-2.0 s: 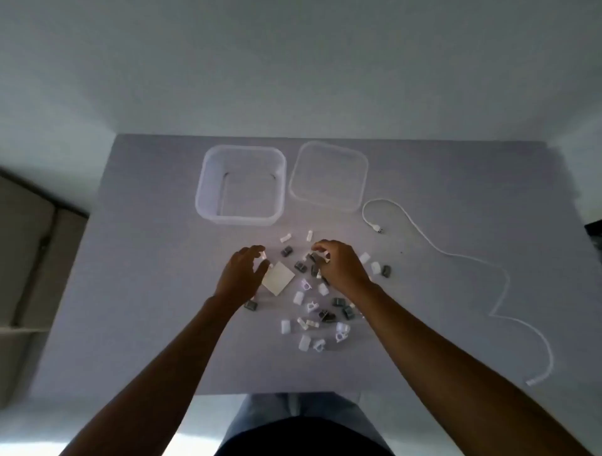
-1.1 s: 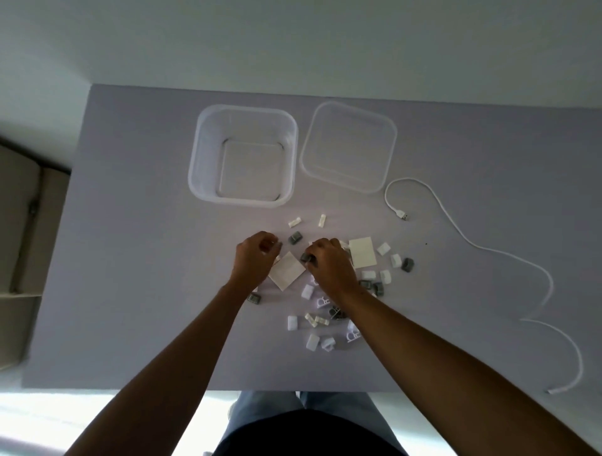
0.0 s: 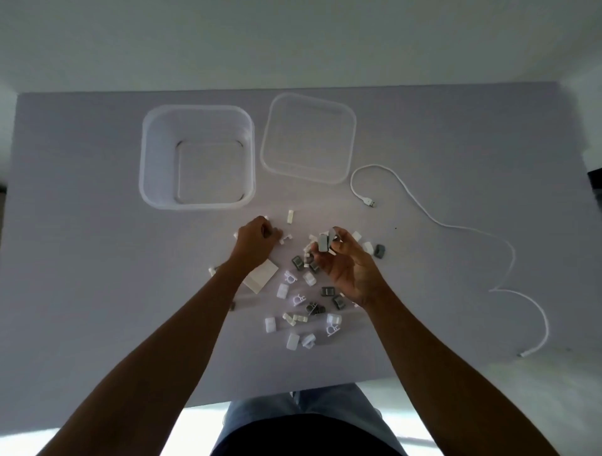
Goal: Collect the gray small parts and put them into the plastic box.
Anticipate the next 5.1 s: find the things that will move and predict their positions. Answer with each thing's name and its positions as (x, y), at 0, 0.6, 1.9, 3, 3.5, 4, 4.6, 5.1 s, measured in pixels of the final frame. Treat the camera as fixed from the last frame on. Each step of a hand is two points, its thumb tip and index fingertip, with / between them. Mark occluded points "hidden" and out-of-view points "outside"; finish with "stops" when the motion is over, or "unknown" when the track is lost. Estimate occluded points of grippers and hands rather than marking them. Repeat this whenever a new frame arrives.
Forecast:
bunch of gray clips: (266, 229) hidden (281, 275) (218, 270) (225, 272) (236, 275) (225, 285) (224, 276)
bunch of gray clips: (327, 241) hidden (352, 282) (315, 250) (314, 262) (314, 279) (307, 278) (321, 248)
left hand: (277, 232)/(269, 239) (289, 238)/(284, 249) (284, 266)/(288, 269) (232, 265)/(207, 273) (233, 262)/(224, 275) (246, 255)/(241, 269) (231, 273)/(246, 271) (230, 261)/(242, 271)
right hand: (329, 244)/(328, 232) (334, 260)/(340, 277) (356, 277)/(348, 276) (313, 251)/(321, 245) (307, 258)/(310, 259) (306, 265)/(309, 273) (299, 252)/(297, 267) (310, 243)/(313, 240)

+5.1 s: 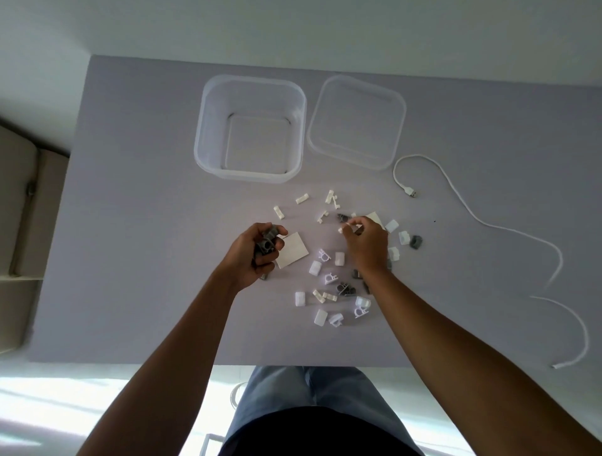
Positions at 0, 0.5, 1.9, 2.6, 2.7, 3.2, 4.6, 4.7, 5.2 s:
clear plastic box: (251, 129) (251, 129) (251, 129) (251, 129) (251, 129) (251, 129) (251, 129) (251, 129) (254, 156)
bunch of gray clips: (266, 242) (246, 260) (290, 274) (345, 241) (324, 222) (230, 146) (217, 181) (217, 181) hidden
bunch of gray clips: (358, 230) (335, 219) (359, 304) (421, 262) (408, 245) (293, 171) (240, 184) (232, 185) (239, 193)
left hand: (273, 229)/(283, 239) (248, 247)/(257, 258) (295, 264)/(307, 280) (351, 230)/(360, 245) (327, 211)/(334, 227) (228, 137)/(230, 154) (205, 159)/(197, 148) (198, 166)/(189, 158) (204, 186)/(205, 178)
right hand: (348, 224)/(351, 222) (329, 221)/(335, 217) (355, 281)/(355, 293) (425, 237)/(410, 249) (407, 219)/(398, 237) (281, 148)/(286, 164) (239, 169)/(239, 183) (232, 174)/(229, 182) (253, 195)/(240, 167)

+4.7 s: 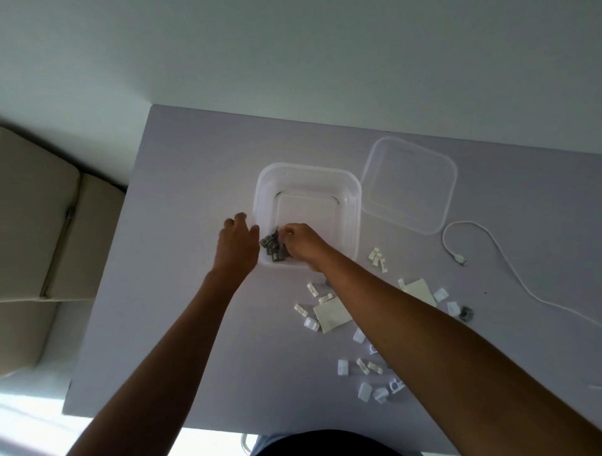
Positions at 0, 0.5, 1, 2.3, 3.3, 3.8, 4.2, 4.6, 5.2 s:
bunch of gray clips: hidden hidden hidden hidden (424, 334) (428, 325) (412, 313) (379, 293) (334, 267)
bunch of gray clips: hidden hidden hidden (440, 358) (478, 359) (453, 344) (496, 371) (486, 328) (464, 316)
left hand: (254, 227)/(244, 217) (257, 247)/(258, 236) (351, 287)/(356, 281) (406, 366)/(397, 357) (430, 336)/(424, 333) (428, 322)/(435, 326) (422, 300)/(423, 313) (417, 337)/(392, 326) (411, 318)/(399, 330)
right hand: (285, 235)/(279, 240) (304, 256)/(291, 225) (404, 262)/(401, 255) (436, 357)/(438, 353) (461, 343)/(460, 354) (439, 337)/(442, 344) (494, 341)/(498, 361) (483, 320)/(490, 316) (471, 307)/(464, 299)

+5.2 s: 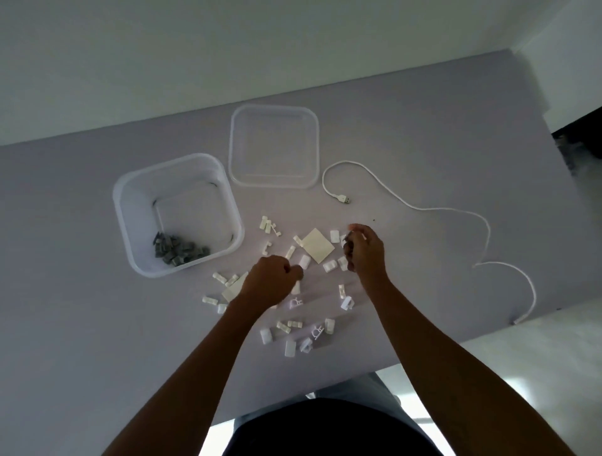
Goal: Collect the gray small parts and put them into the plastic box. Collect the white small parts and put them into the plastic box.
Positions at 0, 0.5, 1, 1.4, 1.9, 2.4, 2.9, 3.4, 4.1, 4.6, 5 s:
clear plastic box: (179, 214) (179, 214) (179, 214) (179, 214) (191, 216) (194, 220) (194, 220) (183, 222) stops
bunch of gray clips: (209, 250) (174, 244) (178, 253) hidden hidden hidden hidden hidden hidden hidden hidden
bunch of gray clips: (349, 248) (232, 223) (191, 238) (181, 242) (185, 246) hidden hidden hidden hidden hidden hidden
left hand: (297, 268)/(289, 284) (174, 233)/(163, 244) (173, 245)/(166, 251) (129, 227)/(116, 214) (128, 234)/(129, 226) (131, 237)/(131, 230) (131, 238)/(133, 231) (138, 228)/(115, 221) (282, 239)/(285, 216) (276, 294)/(287, 277) (276, 290)/(277, 274)
right hand: (351, 238)/(345, 233) (221, 207)/(211, 217) (184, 224)/(186, 234) (195, 242)/(176, 235) (199, 248)/(188, 231) (179, 258)/(174, 240) (177, 251)/(162, 223) (192, 236)/(173, 219) (341, 246)/(332, 235) (333, 277)/(325, 260) (324, 281)/(316, 270)

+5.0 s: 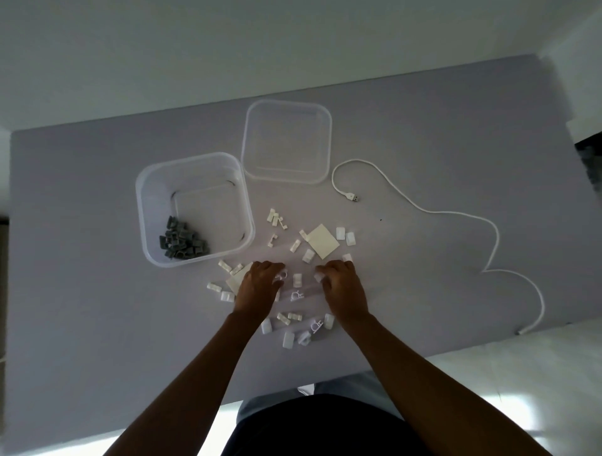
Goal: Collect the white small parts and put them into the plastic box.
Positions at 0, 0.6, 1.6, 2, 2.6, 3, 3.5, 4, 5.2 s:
bunch of white clips: (281, 275) hidden (273, 286) (239, 296) (223, 299) (229, 308) (238, 320) (235, 313) hidden
bunch of white clips: (320, 276) hidden (326, 282) (296, 281) (306, 286) (318, 305) (302, 300) (321, 310) (322, 316)
left hand: (280, 282)/(282, 267) (271, 278)/(265, 284) (281, 287)/(273, 288) (238, 300)/(245, 292) (225, 307)/(220, 291) (236, 300)/(236, 310) (237, 316)/(247, 319) (251, 297)/(250, 307) (268, 314)/(268, 328)
right hand: (328, 277)/(320, 265) (328, 265)/(321, 271) (324, 271)/(323, 272) (288, 280)/(300, 279) (303, 278)/(301, 282) (311, 288)/(316, 300) (296, 300)/(304, 301) (321, 296)/(318, 309) (312, 311)/(316, 311)

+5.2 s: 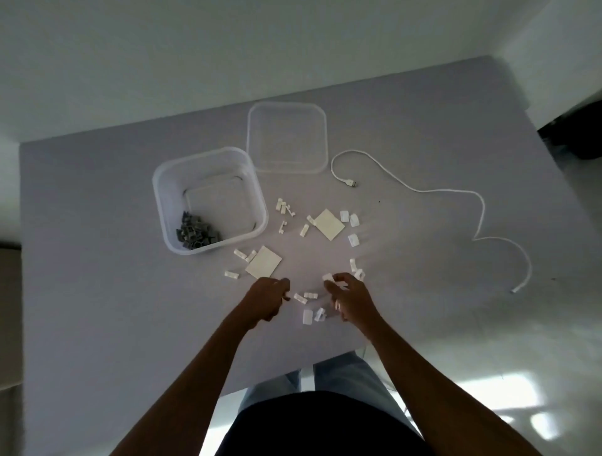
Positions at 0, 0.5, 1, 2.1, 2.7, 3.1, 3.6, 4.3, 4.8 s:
bunch of white clips: hidden (191, 216) (172, 206) (239, 216) hidden hidden hidden hidden hidden
bunch of white clips: (335, 285) (273, 208) (227, 208) (247, 218) stops
white cable clip: (359, 275) (359, 275) (359, 275) (359, 275) (359, 275) (358, 270) (400, 236) hidden hidden
white cable clip: (354, 240) (354, 240) (354, 240) (354, 240) (354, 240) (354, 240) (352, 235) (331, 217) hidden
white cable clip: (355, 220) (355, 220) (355, 220) (355, 220) (355, 220) (355, 220) (355, 220) (363, 225) (369, 230)
left hand: (285, 287)/(287, 300) (190, 188)/(198, 196) (169, 185)/(172, 193) (237, 199)/(242, 216) (245, 203)/(240, 202) (322, 218)/(317, 213) (362, 233)/(347, 227) (335, 204)/(341, 207) (351, 209)/(338, 212)
right hand: (325, 280)/(328, 282) (261, 192)/(252, 199) (205, 198)/(217, 210) (292, 198)/(282, 201) (369, 246)/(364, 242) (354, 273)/(359, 264) (400, 228)/(396, 228) (356, 221)/(357, 218) (369, 237)/(373, 229)

